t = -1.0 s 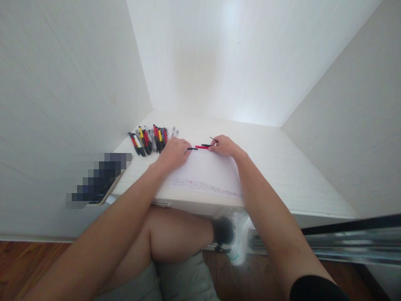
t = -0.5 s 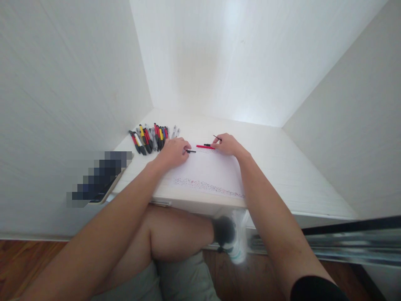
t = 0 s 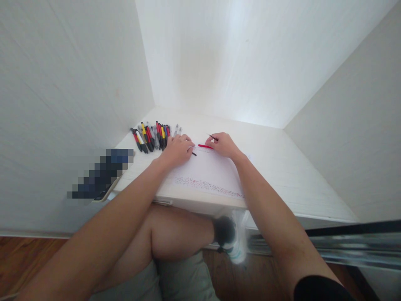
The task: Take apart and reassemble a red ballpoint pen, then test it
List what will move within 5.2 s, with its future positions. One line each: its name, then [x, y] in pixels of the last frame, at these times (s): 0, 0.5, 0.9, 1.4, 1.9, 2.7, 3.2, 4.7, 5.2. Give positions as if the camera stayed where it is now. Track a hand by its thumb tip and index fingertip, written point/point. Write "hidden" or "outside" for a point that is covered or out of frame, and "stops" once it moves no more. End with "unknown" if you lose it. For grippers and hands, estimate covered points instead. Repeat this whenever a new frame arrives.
thin pen ink refill: [214, 138] [209, 141] [207, 144] [208, 141] [209, 140] [209, 140] [208, 141] [211, 138] [213, 137]
left hand: [192, 148]/[194, 149] [196, 149]/[197, 152] [187, 144]/[190, 145] [184, 144]/[188, 147] [189, 143]/[193, 143] [189, 144]/[191, 145] [191, 142]/[193, 144] [194, 143]/[198, 142] [194, 142]/[197, 141]
right hand: [210, 143]/[207, 146] [200, 148]/[198, 145] [203, 148]/[200, 148] [207, 145]/[201, 148] [205, 144]/[201, 148] [203, 144]/[202, 148] [202, 143]/[203, 148] [198, 147]/[199, 147] [197, 146]/[200, 146]

